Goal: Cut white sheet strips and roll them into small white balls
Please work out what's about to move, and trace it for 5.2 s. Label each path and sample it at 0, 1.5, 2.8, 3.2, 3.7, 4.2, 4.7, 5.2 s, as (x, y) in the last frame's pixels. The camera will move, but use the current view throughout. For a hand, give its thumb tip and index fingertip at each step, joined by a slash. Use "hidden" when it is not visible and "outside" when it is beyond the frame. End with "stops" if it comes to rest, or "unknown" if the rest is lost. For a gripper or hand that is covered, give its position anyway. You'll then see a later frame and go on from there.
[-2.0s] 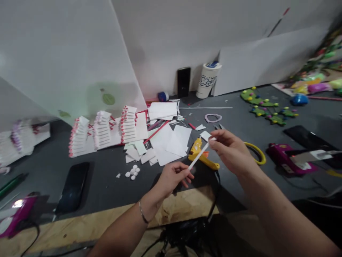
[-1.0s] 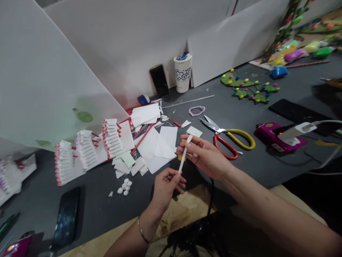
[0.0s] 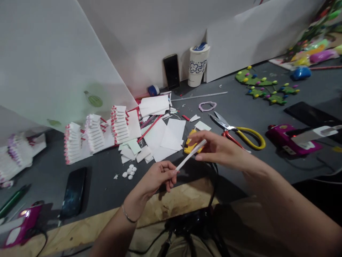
narrow white paper strip: (190, 155) (178, 173) (174, 173) (176, 172) (178, 173) (177, 173) (177, 173) (197, 143)
left hand: (180, 172)/(177, 175) (172, 172)/(174, 173) (157, 177)/(165, 176) (168, 172)/(165, 176) (168, 173)/(169, 175) (168, 179)/(173, 174) (166, 175)/(169, 175) (188, 154)/(184, 156)
right hand: (195, 157)/(188, 141) (186, 169)/(184, 173) (192, 178)/(186, 174) (186, 171)/(190, 175) (190, 171)/(189, 171) (190, 171)/(189, 176) (190, 169)/(188, 173) (187, 156)/(186, 153)

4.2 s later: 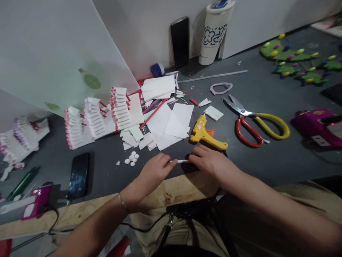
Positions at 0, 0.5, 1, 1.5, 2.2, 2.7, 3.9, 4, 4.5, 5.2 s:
narrow white paper strip: (181, 161) (180, 162) (206, 130) (214, 122) (215, 116) (216, 111) (222, 109) (222, 109) (224, 110) (225, 109)
left hand: (171, 167)/(176, 163) (169, 163)/(172, 164) (195, 142)/(190, 144) (196, 142)/(192, 147) (191, 143)/(191, 142) (196, 144)/(202, 146) (189, 146)/(203, 138) stops
right hand: (195, 160)/(193, 165) (194, 158)/(192, 162) (194, 144)/(193, 141) (199, 133)/(197, 134) (196, 135)/(195, 140) (203, 136)/(199, 137) (204, 131)/(200, 133) (203, 131)/(199, 133) (203, 132)/(200, 133) (204, 133)/(202, 134)

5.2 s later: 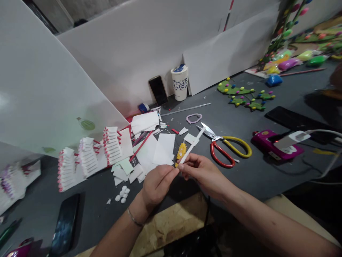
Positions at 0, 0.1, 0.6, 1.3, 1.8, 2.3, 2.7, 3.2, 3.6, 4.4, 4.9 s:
narrow white paper strip: (192, 146) (190, 146) (192, 148) (188, 151) (190, 151) (200, 163) (209, 173) (218, 193) (218, 190) (215, 203) (205, 205)
left hand: (171, 179)/(181, 170) (171, 178)/(181, 170) (175, 172)/(179, 172) (173, 175)/(179, 174) (174, 177)/(178, 177) (174, 175)/(175, 177) (173, 174)/(176, 175) (179, 179)/(182, 175) (181, 192)/(178, 184) (176, 178)/(182, 172) (176, 182)/(173, 178)
right hand: (177, 168)/(180, 167) (177, 168)/(179, 167) (177, 168)/(179, 168) (176, 170)/(178, 169) (176, 168)/(177, 170) (179, 180)/(178, 173) (177, 178)/(177, 178) (183, 179)/(179, 179) (181, 186)/(177, 188) (182, 181)/(176, 181) (180, 180)/(177, 176)

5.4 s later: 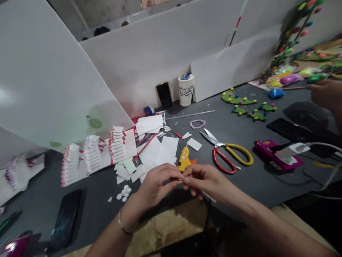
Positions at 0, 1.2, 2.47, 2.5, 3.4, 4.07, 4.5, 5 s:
narrow white paper strip: (196, 188) (184, 178) (182, 170) (182, 170) (181, 170) (179, 172) (181, 176) (181, 172)
left hand: (181, 182)/(185, 181) (180, 179)/(184, 176) (179, 171)/(182, 169) (179, 171)/(182, 169) (180, 172)/(183, 169) (181, 173)/(180, 172) (181, 177)/(179, 177) (183, 175)/(180, 172)
right hand: (181, 181)/(181, 182) (182, 180)/(182, 181) (187, 173)/(186, 176) (187, 173)/(185, 176) (187, 173)/(184, 174) (188, 175)/(180, 174) (186, 178)/(182, 177) (187, 174)/(181, 174)

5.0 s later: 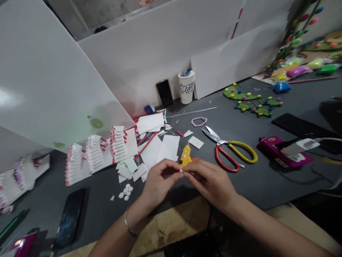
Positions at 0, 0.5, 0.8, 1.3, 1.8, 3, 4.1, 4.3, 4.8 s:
narrow white paper strip: (181, 171) (183, 171) (183, 172) (183, 171) (182, 170) (184, 173) (199, 166) (198, 162) (198, 161)
left hand: (183, 174)/(180, 171) (181, 174)/(180, 172) (181, 174)/(179, 171) (182, 174)/(185, 166) (181, 171)/(183, 170) (179, 176)/(187, 170) (189, 174)/(188, 175) (189, 173)/(188, 172) (181, 170)/(182, 165)
right hand: (187, 173)/(181, 173) (183, 169)/(182, 177) (182, 171)/(184, 177) (182, 172)/(185, 181) (183, 172)/(183, 174) (182, 175)/(181, 177) (186, 171)/(183, 170) (185, 168)/(183, 169) (183, 167)/(182, 166)

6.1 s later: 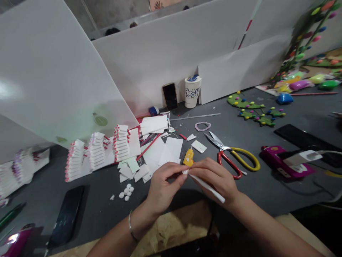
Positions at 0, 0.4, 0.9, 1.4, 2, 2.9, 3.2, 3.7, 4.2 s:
narrow white paper strip: (204, 184) (203, 184) (205, 184) (200, 178) (189, 175) (190, 184) (190, 182) (195, 179) (193, 177)
left hand: (185, 176)/(190, 169) (186, 178)/(188, 174) (188, 179)/(187, 176) (184, 177)/(186, 175) (184, 177)/(189, 174) (191, 187)/(193, 183) (193, 187)/(195, 180) (191, 181)/(195, 176) (191, 180)/(194, 174)
right hand: (194, 177)/(186, 175) (193, 180)/(185, 177) (195, 181)/(189, 179) (203, 167)/(190, 171) (189, 175)/(194, 183) (188, 184)/(196, 188) (189, 179)/(194, 186) (191, 180)/(199, 185) (192, 179)/(197, 182)

